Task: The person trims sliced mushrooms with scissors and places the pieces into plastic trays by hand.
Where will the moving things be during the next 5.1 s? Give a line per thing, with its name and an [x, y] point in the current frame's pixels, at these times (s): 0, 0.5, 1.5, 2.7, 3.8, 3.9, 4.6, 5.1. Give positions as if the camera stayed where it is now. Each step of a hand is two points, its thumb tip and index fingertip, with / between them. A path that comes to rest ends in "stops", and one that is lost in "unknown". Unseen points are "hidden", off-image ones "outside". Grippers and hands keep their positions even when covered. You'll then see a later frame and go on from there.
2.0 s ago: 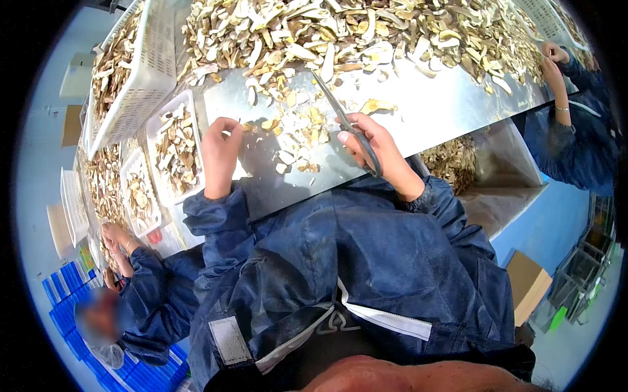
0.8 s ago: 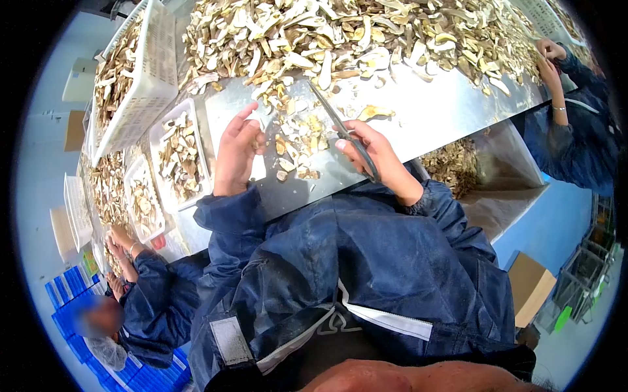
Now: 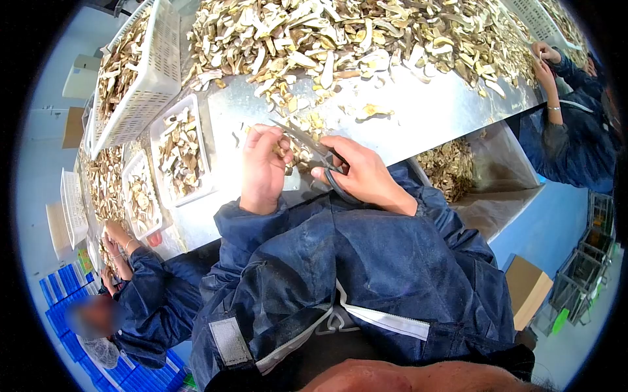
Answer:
black-handled scissors: [320, 154] [341, 140] [349, 130] [349, 130] [349, 130] [349, 129] [318, 114] [322, 111]
small yellowish mushroom piece: hidden hidden hidden [248, 99] [255, 119] [256, 120] [299, 136] [307, 130]
left hand: [275, 132]/[272, 134] [246, 116]/[256, 107] [282, 84]/[271, 83] [158, 146]/[156, 146] [255, 127]/[246, 124] [259, 128]/[252, 125] [300, 140]/[303, 143] [287, 137]/[289, 136]
right hand: [317, 173]/[323, 143] [331, 147]/[337, 133] [341, 138]/[340, 127] [341, 138]/[340, 128] [342, 140]/[339, 128] [340, 140]/[339, 126] [301, 134]/[309, 101] [309, 130]/[309, 104]

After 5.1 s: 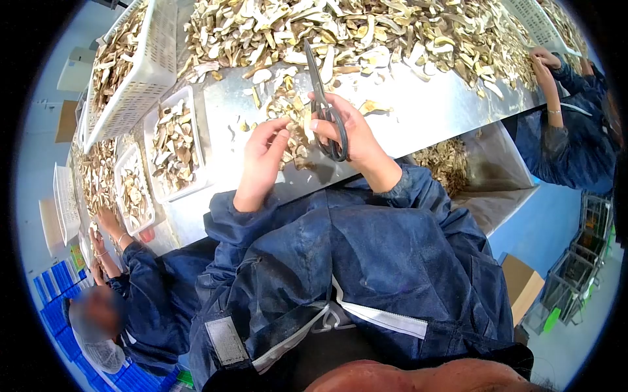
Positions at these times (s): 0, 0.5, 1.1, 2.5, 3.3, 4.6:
black-handled scissors: [323, 106] [353, 120] [365, 117] [364, 119] [365, 119] [353, 126]
left hand: [286, 132]/[288, 131] [261, 113]/[255, 105] [258, 123]/[254, 116] [252, 111]/[261, 109] [282, 95]/[277, 99] [286, 93]/[281, 98]
right hand: [310, 124]/[310, 98] [341, 132]/[350, 114] [351, 131]/[356, 113] [353, 131]/[356, 109] [353, 133]/[358, 114] [344, 134]/[348, 113]

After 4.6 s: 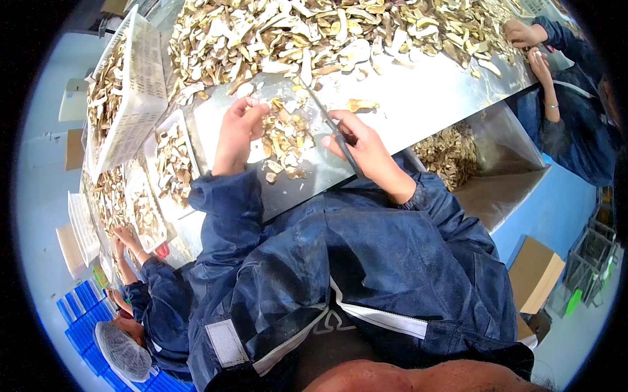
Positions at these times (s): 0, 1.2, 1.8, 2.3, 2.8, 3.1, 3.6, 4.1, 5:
oval white mushroom slice: [244, 90] [215, 118] hidden hidden hidden hidden hidden hidden hidden
left hand: [264, 107]/[260, 112] [201, 101]/[207, 102] [230, 100]/[227, 102] [228, 108]/[229, 108] [173, 126]/[174, 127] [127, 158]/[134, 150] [254, 132]/[246, 120] [164, 177]/[157, 172] [172, 175]/[162, 172]

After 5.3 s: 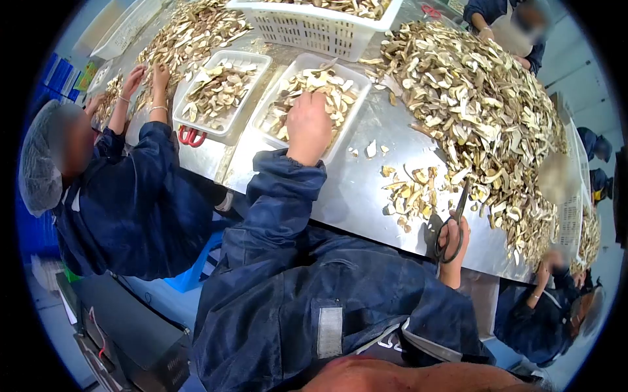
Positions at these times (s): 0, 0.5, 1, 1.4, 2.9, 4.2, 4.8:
black-handled scissors: [457, 220] [454, 218] [454, 223] [450, 228] [460, 232] [447, 225] [433, 229]
left hand: [322, 114]/[322, 100] [349, 120]/[340, 112] [315, 158]/[312, 118] outside [382, 380]/outside [434, 180]/[454, 173] [425, 191]/[421, 188]
right hand: [453, 219]/[450, 213] [452, 217]/[447, 211] [446, 222]/[453, 213] [444, 222]/[454, 218] [449, 232]/[469, 224] [440, 237]/[442, 218] [427, 241]/[433, 224]

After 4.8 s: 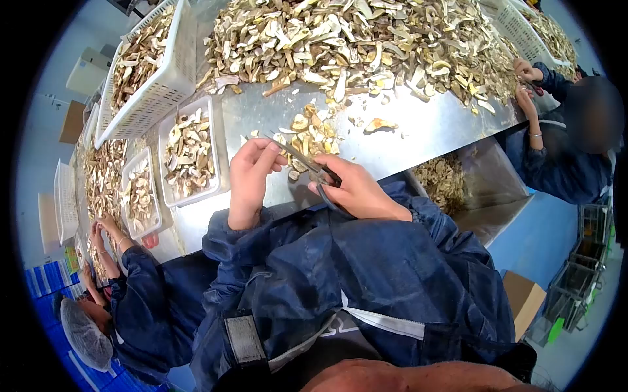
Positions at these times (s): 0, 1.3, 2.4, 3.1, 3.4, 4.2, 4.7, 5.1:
black-handled scissors: [314, 170] [353, 141] [333, 151] [350, 144] [360, 135] stops
long brown-backed mushroom slice: [276, 89] [279, 110] [291, 143] [259, 139] hidden hidden hidden hidden
left hand: [274, 147]/[276, 146] [271, 107]/[266, 108] [288, 140]/[294, 136] [255, 115]/[269, 113] [275, 83]/[270, 83] [222, 100]/[213, 88] [264, 94]/[262, 88] [259, 74]/[261, 82]
right hand: [313, 187]/[314, 164] [347, 152]/[354, 131] [330, 169]/[330, 147] [344, 149]/[345, 138] [356, 142]/[353, 132] [355, 145]/[354, 135] stops

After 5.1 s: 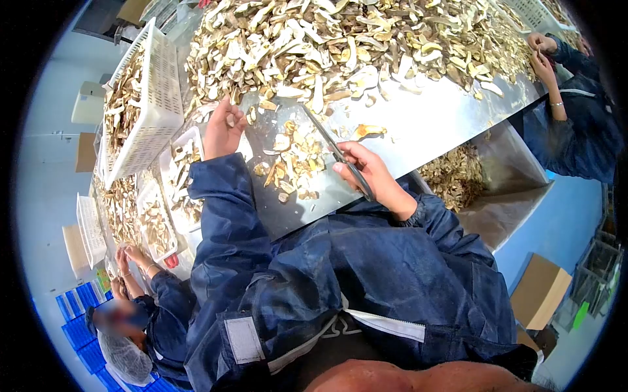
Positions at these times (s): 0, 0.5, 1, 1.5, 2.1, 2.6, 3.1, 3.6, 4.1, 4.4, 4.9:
black-handled scissors: [339, 156] [339, 154] [340, 155] [339, 155] [338, 155] [340, 155] [339, 155] [333, 165] [312, 174] [322, 168] [337, 157]
small yellow and white mushroom wedge: [268, 105] [268, 105] [268, 105] [268, 105] [268, 110] [257, 109] [241, 138] [249, 154] hidden hidden hidden
left hand: [231, 101]/[236, 108] [204, 125]/[213, 126] [239, 118]/[231, 124] [222, 133]/[231, 135] [263, 114]/[259, 107] [256, 106]/[254, 106] [234, 134]/[248, 133] [246, 139]/[252, 131] [268, 151]/[268, 149] [246, 149]/[248, 148] [267, 121]/[256, 119]
right hand: [335, 168]/[332, 152] [334, 168]/[334, 152] [336, 167]/[333, 151] [335, 167]/[333, 152] [335, 167]/[333, 152] [336, 167]/[334, 153] [333, 168]/[333, 152] [325, 178]/[328, 156] [310, 189]/[314, 165] [318, 178]/[323, 162] [331, 166]/[333, 153]

